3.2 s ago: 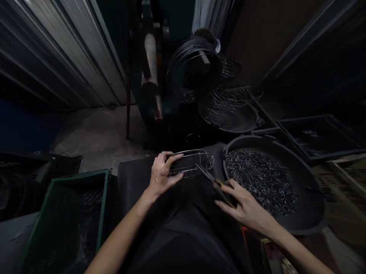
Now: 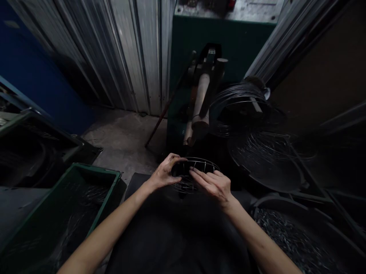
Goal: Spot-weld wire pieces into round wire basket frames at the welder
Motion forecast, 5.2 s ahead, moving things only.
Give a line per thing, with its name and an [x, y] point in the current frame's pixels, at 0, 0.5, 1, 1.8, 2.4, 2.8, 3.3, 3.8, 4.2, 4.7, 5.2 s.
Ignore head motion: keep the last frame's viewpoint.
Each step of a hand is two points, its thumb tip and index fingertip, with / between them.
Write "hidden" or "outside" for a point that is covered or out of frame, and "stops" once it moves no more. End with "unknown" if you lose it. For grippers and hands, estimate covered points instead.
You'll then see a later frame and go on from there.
round wire basket frame: [194, 174] [191, 167] [190, 164] [191, 157] [189, 157] [187, 155] [190, 173] [189, 169] [195, 174] [195, 173] [191, 166]
left hand: [181, 177]/[186, 160] [178, 171]/[183, 156] [177, 168]/[183, 153] [178, 163]/[184, 147] [177, 159]/[184, 144] [171, 161]/[165, 142] [173, 176]/[165, 156] [172, 174]/[167, 157] [181, 175]/[185, 161] [180, 174]/[187, 159] [179, 167]/[182, 153]
right hand: [197, 176]/[189, 172] [192, 169]/[188, 166] [193, 166]/[187, 162] [193, 161]/[187, 158] [192, 158]/[186, 156] [235, 191]/[234, 182] [256, 257]/[254, 254] [286, 250]/[283, 242] [230, 211]/[227, 204] [200, 178]/[191, 170] [195, 169]/[187, 167]

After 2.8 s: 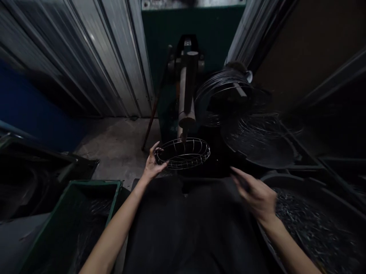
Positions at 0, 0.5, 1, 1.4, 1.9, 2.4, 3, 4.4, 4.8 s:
round wire basket frame: [182, 153] [188, 170] [186, 166] [193, 171] [192, 169] [186, 163] [185, 157] [184, 169] [190, 172]
left hand: [167, 162]/[158, 144] [171, 176]/[160, 158] [170, 175]/[162, 159] [179, 174]/[180, 159] [177, 173]/[181, 158] [176, 167]/[176, 152] [174, 160]/[173, 146] [168, 178]/[164, 160] [172, 184]/[167, 164]
right hand: [234, 179]/[231, 170] [265, 237]/[264, 234] [290, 225]/[286, 217] [232, 199]/[228, 192] [198, 173]/[188, 167] [191, 165]/[183, 165] [189, 158]/[182, 157] [281, 240]/[283, 239] [280, 236]/[275, 227]

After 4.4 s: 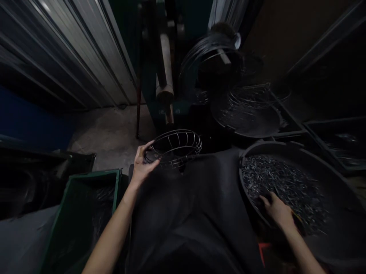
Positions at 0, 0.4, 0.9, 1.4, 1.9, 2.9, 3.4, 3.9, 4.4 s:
round wire basket frame: [173, 148] [177, 150] [177, 154] [193, 157] [140, 171] [120, 183] [182, 151] [178, 151] [176, 147]
left hand: [159, 158]/[153, 142] [162, 163]/[154, 145] [164, 164]/[166, 144] [175, 161]/[184, 144] [130, 191]/[121, 172] [113, 202]/[100, 184] [167, 160]/[168, 141] [164, 158]/[166, 140] [163, 155]/[164, 136]
right hand: [262, 196]/[263, 195] [258, 192]/[255, 186] [194, 167]/[188, 162] [202, 167]/[190, 152] [145, 196]/[134, 181] [221, 186]/[221, 182] [235, 195]/[236, 194] [188, 154]/[174, 150] [185, 146]/[172, 147]

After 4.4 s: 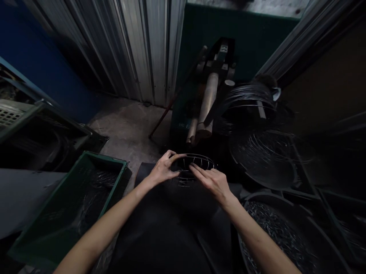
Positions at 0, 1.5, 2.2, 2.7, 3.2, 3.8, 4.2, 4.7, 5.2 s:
round wire basket frame: [193, 169] [193, 154] [189, 156] [192, 186] [197, 188] [185, 172] [192, 175] [194, 189] [198, 194]
yellow-handled pliers: outside outside outside outside outside outside [277, 273] [255, 256] [226, 232]
left hand: [178, 170]/[186, 155] [176, 155]/[185, 143] [173, 163]/[172, 151] [179, 185]/[183, 169] [182, 186]/[188, 174] [174, 175]/[174, 160] [174, 177]/[173, 162] [176, 189]/[179, 174] [178, 198]/[183, 184]
right hand: [201, 172]/[189, 167] [195, 158]/[187, 155] [244, 239]/[241, 237] [271, 237]/[267, 234] [220, 209]/[221, 197] [248, 218]/[245, 216] [273, 271]/[278, 271] unknown

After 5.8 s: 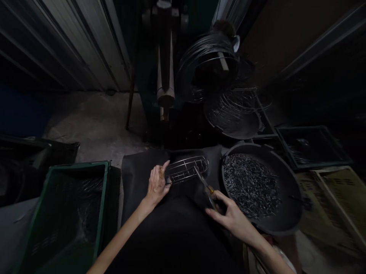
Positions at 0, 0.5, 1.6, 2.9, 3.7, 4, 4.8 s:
round wire basket frame: [186, 169] [183, 169] [184, 172] [169, 168] [166, 170] [168, 168] [169, 153]
yellow-handled pliers: [209, 191] [200, 189] [202, 188] [253, 197] [257, 203] stops
left hand: [167, 178]/[168, 161] [167, 179]/[165, 163] [166, 182]/[167, 168] [152, 173]/[146, 156] [152, 175]/[147, 160] [154, 173]/[150, 159] [156, 157]/[157, 142]
right hand: [206, 207]/[207, 203] [198, 203]/[201, 201] [202, 202]/[200, 195] [251, 201]/[252, 205] [246, 185]/[244, 187] [218, 178]/[216, 174] [175, 157]/[166, 153]

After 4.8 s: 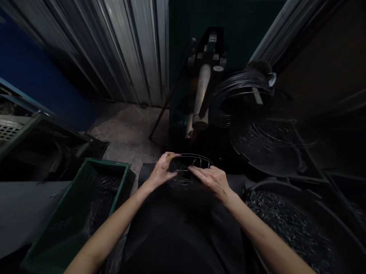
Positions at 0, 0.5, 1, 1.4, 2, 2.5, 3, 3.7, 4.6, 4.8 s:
round wire basket frame: [190, 170] [190, 162] [189, 163] [190, 162] [193, 155] [193, 149] [191, 148] [190, 154] [197, 165] [194, 163]
left hand: [177, 170]/[182, 156] [176, 165]/[181, 151] [174, 164]/[181, 152] [176, 163]/[179, 151] [178, 157]/[180, 145] [178, 151]/[180, 139] [176, 152]/[174, 137] [175, 159]/[177, 145] [183, 166]/[190, 152] [180, 164]/[188, 150]
right hand: [196, 175]/[188, 169] [193, 167]/[187, 164] [195, 166]/[191, 166] [196, 164]/[190, 162] [196, 157]/[190, 155] [196, 151]/[190, 149] [228, 170]/[223, 162] [270, 239]/[260, 237] [204, 168]/[192, 163] [201, 165]/[191, 162]

